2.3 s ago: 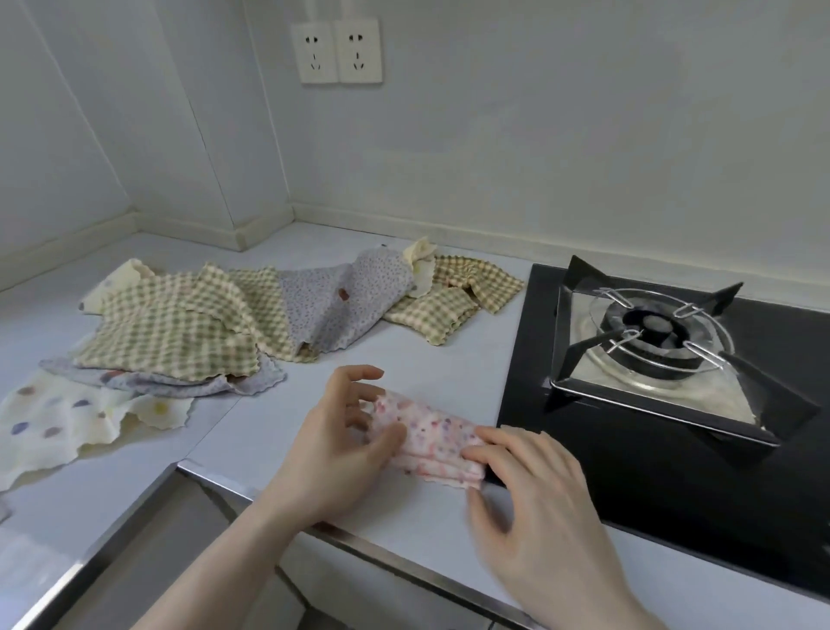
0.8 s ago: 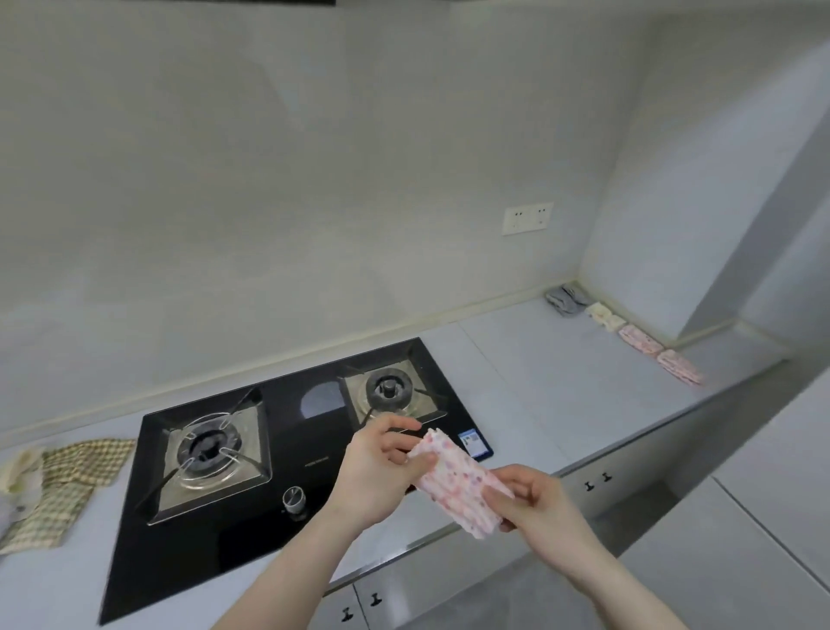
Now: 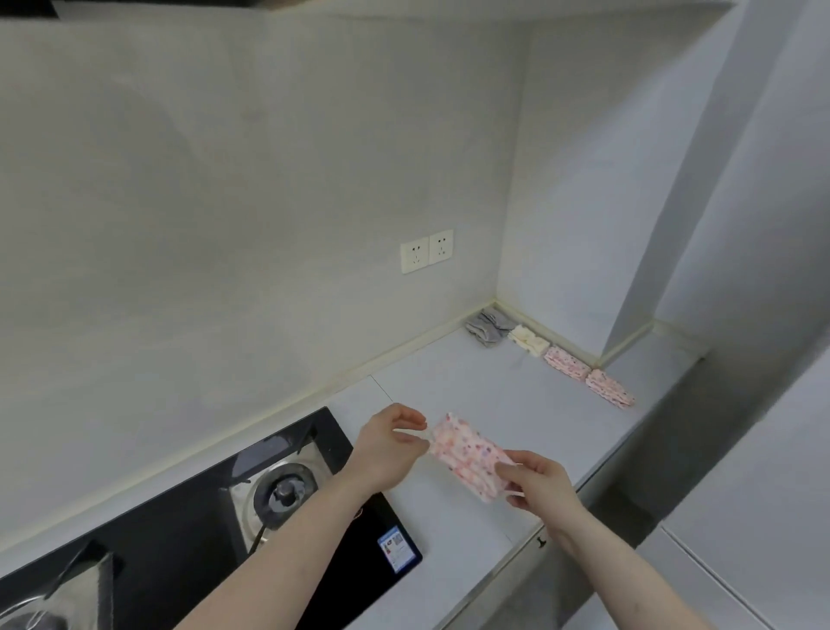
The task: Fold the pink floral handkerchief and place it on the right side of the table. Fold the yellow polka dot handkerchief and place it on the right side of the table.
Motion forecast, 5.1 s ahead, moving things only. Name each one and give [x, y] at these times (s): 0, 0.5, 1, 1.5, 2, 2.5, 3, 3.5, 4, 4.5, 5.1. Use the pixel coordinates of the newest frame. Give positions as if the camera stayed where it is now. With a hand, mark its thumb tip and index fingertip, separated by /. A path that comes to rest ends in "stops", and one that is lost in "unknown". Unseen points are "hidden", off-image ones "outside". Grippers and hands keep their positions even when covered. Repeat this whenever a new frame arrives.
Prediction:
pink floral handkerchief: [469, 456] [528, 386] [514, 345] [515, 353] [518, 350] [518, 350] hidden hidden hidden hidden hidden
left hand: [423, 439]/[425, 422] [464, 378]/[466, 365] [476, 352]/[473, 343] [472, 351]/[469, 344] [455, 367]/[453, 357] [329, 518]/[322, 498] outside outside unknown
right hand: [498, 468]/[494, 460] [540, 396]/[539, 392] [525, 350]/[531, 345] [519, 380]/[520, 363] [501, 376]/[493, 363] [358, 468]/[334, 453] outside outside outside outside outside

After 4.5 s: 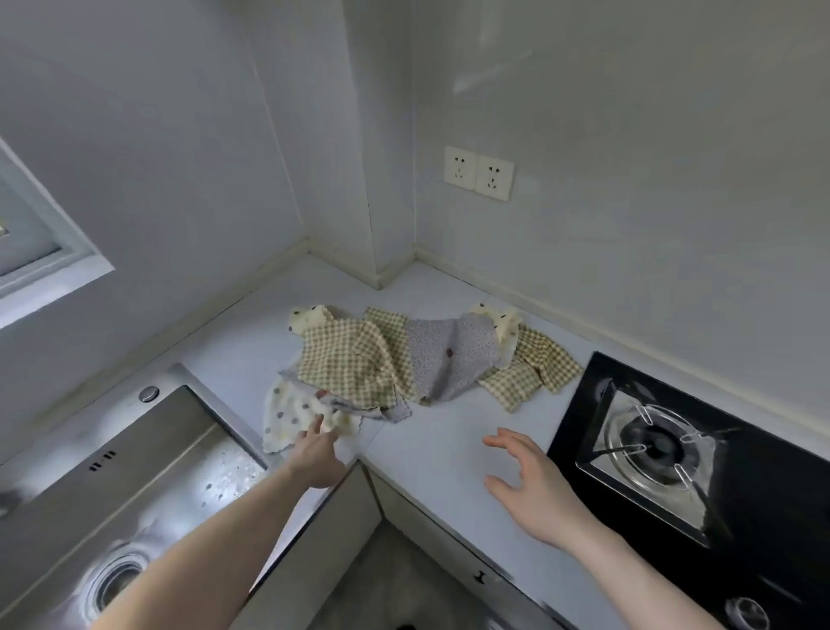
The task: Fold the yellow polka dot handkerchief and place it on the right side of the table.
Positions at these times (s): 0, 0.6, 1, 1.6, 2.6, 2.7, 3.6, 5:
yellow polka dot handkerchief: [296, 413] [296, 413] [312, 414] [351, 414] [425, 521] [449, 537] [532, 589] [558, 562]
left hand: [334, 462]/[338, 430] [342, 438]/[352, 427] [352, 442]/[357, 420] [360, 430]/[358, 425] [448, 496]/[424, 507] [462, 508]/[444, 524] [495, 524]/[476, 541] [510, 495]/[511, 498]
right hand: [488, 475]/[483, 440] [464, 476]/[460, 446] [442, 452]/[438, 427] [427, 459]/[423, 428] [459, 561]/[506, 491] [473, 578]/[497, 511] [564, 572]/[564, 571] [683, 584]/[687, 596]

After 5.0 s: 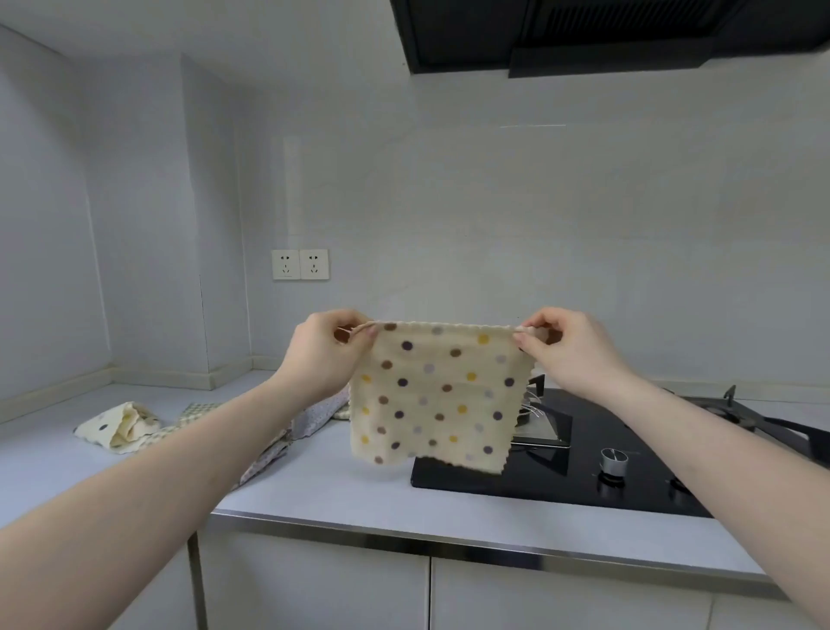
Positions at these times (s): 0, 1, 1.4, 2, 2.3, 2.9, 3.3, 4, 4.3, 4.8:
yellow polka dot handkerchief: [438, 394] [445, 476] [444, 481] [442, 484] [445, 481] [409, 479] [402, 486] stops
left hand: [373, 323]/[376, 335] [382, 440]/[373, 456] [382, 451]/[375, 461] [374, 457]/[365, 447] [374, 456]/[363, 443] [356, 444]/[358, 439] [351, 443]/[355, 440] [372, 455]/[377, 465] [380, 465]/[387, 472] [376, 461]/[375, 478]
right hand: [514, 334]/[520, 338] [502, 439]/[499, 426] [497, 450]/[504, 438] [485, 460]/[494, 460] [492, 448]/[503, 446] [407, 431]/[410, 418] [385, 450]/[384, 434] [413, 446]/[420, 440] [414, 446]/[422, 437] [415, 449]/[426, 435]

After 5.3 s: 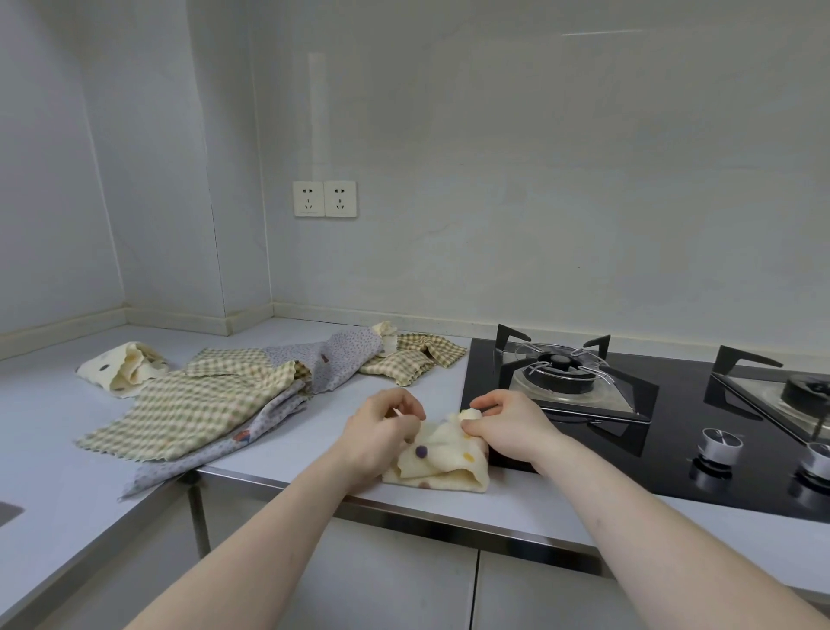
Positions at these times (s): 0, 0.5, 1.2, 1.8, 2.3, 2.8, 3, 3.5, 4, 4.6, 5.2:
yellow polka dot handkerchief: [438, 456] [441, 449] [450, 455] [451, 453] [441, 436] [430, 435] [431, 440] [437, 443] [433, 428] [429, 417] [454, 383]
left hand: [414, 428]/[422, 424] [416, 431]/[420, 431] [426, 432]/[420, 432] [422, 425]/[405, 406] [412, 418]/[414, 398] [395, 419]/[418, 416] [404, 412]/[421, 428] [418, 426]/[414, 418] [421, 416]/[411, 400] [419, 396]/[412, 410] [434, 374]/[420, 385]
right hand: [465, 424]/[469, 406] [482, 416]/[478, 400] [471, 421]/[471, 403] [467, 416]/[468, 401] [471, 409]/[472, 398] [465, 430]/[449, 414] [459, 435]/[441, 425] [453, 425]/[463, 451] [455, 434]/[454, 412] [447, 434]/[446, 411] [474, 392]/[476, 373]

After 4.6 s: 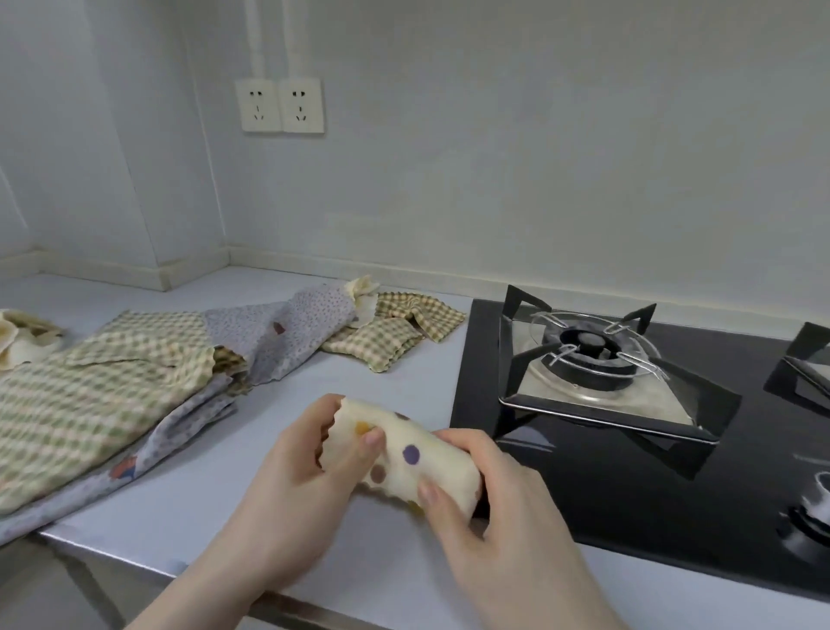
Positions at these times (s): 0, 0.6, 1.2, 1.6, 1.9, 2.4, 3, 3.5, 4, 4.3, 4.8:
yellow polka dot handkerchief: [399, 457] [443, 366] hidden hidden hidden hidden outside outside outside outside outside
left hand: [386, 423]/[376, 438] [405, 408]/[380, 427] outside unknown
right hand: [425, 494]/[427, 446] [472, 445]/[476, 411] unknown

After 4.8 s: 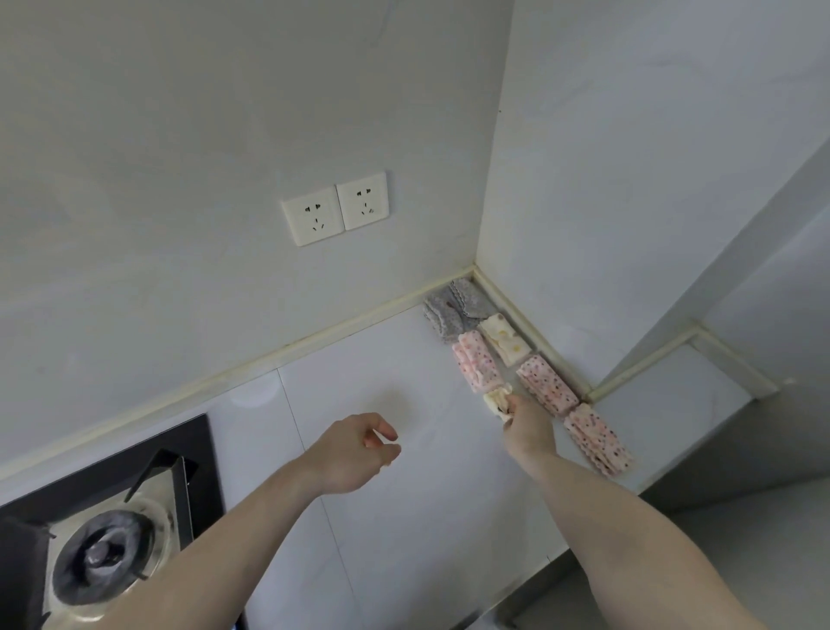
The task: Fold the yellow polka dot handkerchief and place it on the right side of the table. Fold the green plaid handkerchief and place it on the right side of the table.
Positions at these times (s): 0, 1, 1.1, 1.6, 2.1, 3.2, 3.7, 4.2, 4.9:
yellow polka dot handkerchief: [499, 403] [516, 393] [522, 411] hidden hidden hidden hidden hidden hidden
left hand: [397, 441]/[396, 438] [383, 453]/[382, 447] [363, 464]/[368, 457] outside unknown
right hand: [512, 422]/[505, 408] [495, 419]/[488, 399] [463, 422]/[451, 402] outside unknown

